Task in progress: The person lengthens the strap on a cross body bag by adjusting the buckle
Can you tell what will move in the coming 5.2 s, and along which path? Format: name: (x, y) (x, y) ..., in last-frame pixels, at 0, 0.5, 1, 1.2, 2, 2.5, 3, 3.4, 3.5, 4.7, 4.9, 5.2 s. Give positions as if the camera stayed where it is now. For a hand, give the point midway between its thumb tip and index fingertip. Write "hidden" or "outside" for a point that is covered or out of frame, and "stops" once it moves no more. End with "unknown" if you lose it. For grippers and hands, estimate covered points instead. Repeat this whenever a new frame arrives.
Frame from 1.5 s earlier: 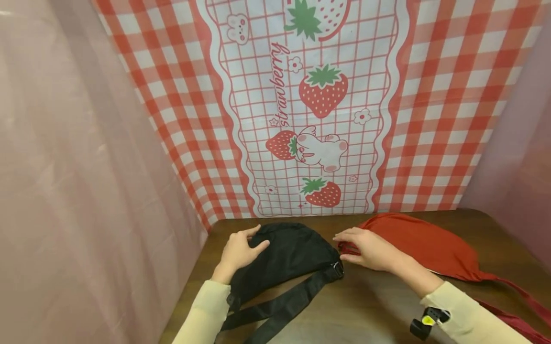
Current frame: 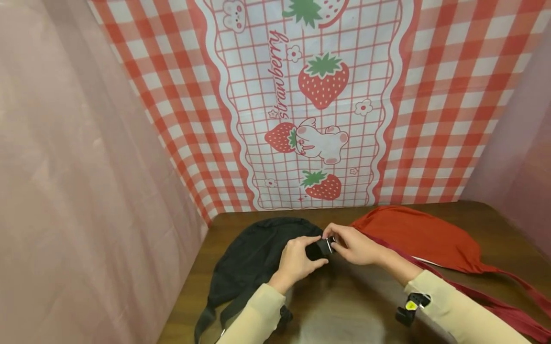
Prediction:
left hand: (328, 246) (325, 240) (327, 236) (327, 236) (332, 238) (331, 233) (331, 235) (327, 228) (326, 228) (321, 225) stops
right hand: (331, 242) (328, 238) (329, 235) (331, 236) (330, 239) (332, 233) (329, 235) (330, 224) (328, 223) (322, 233) (321, 237) (320, 240)

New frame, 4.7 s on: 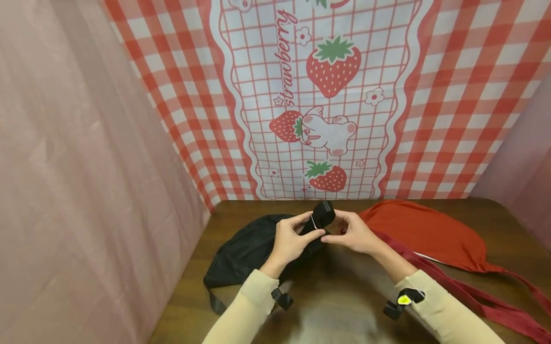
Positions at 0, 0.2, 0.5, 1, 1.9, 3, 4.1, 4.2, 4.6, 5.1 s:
right hand: (325, 227) (324, 231) (322, 234) (324, 229) (324, 220) (327, 224) (327, 205) (329, 202) (321, 228) (322, 226)

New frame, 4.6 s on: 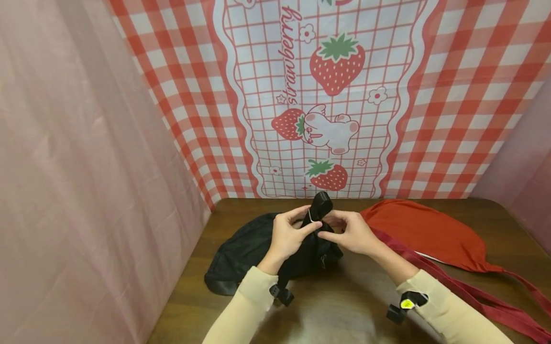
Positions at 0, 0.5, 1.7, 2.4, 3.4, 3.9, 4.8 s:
right hand: (323, 227) (323, 225) (324, 228) (326, 219) (329, 213) (323, 204) (320, 220)

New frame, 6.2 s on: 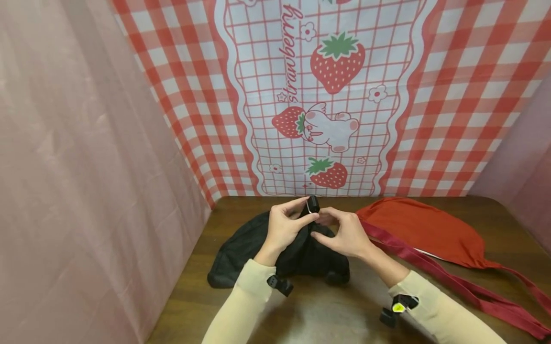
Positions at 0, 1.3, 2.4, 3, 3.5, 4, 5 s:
right hand: (318, 224) (320, 215) (322, 208) (322, 202) (323, 192) (316, 221) (320, 225)

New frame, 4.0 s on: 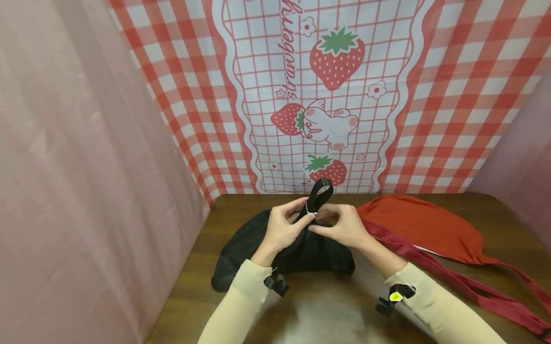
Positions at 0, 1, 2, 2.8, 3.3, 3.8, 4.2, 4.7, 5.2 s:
left hand: (316, 205) (317, 204) (309, 199) (312, 204) (310, 208) (314, 208) (311, 207) (303, 198) (303, 196)
right hand: (316, 219) (320, 223) (309, 219) (312, 205) (314, 198) (312, 192) (311, 187) (306, 207) (307, 213)

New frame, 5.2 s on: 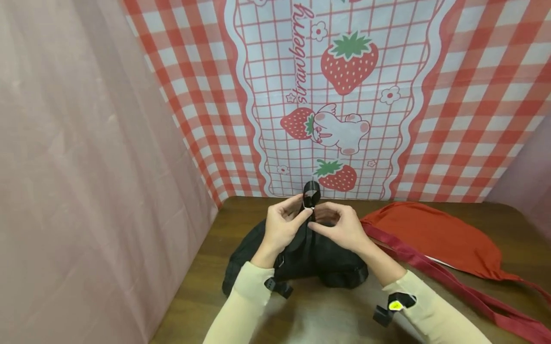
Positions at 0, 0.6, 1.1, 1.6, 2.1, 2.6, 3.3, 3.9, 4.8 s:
left hand: (311, 202) (311, 199) (308, 200) (318, 211) (316, 211) (314, 209) (311, 207) (311, 207) (307, 204)
right hand: (315, 219) (323, 228) (321, 228) (319, 212) (322, 207) (318, 193) (315, 203) (315, 228) (313, 233)

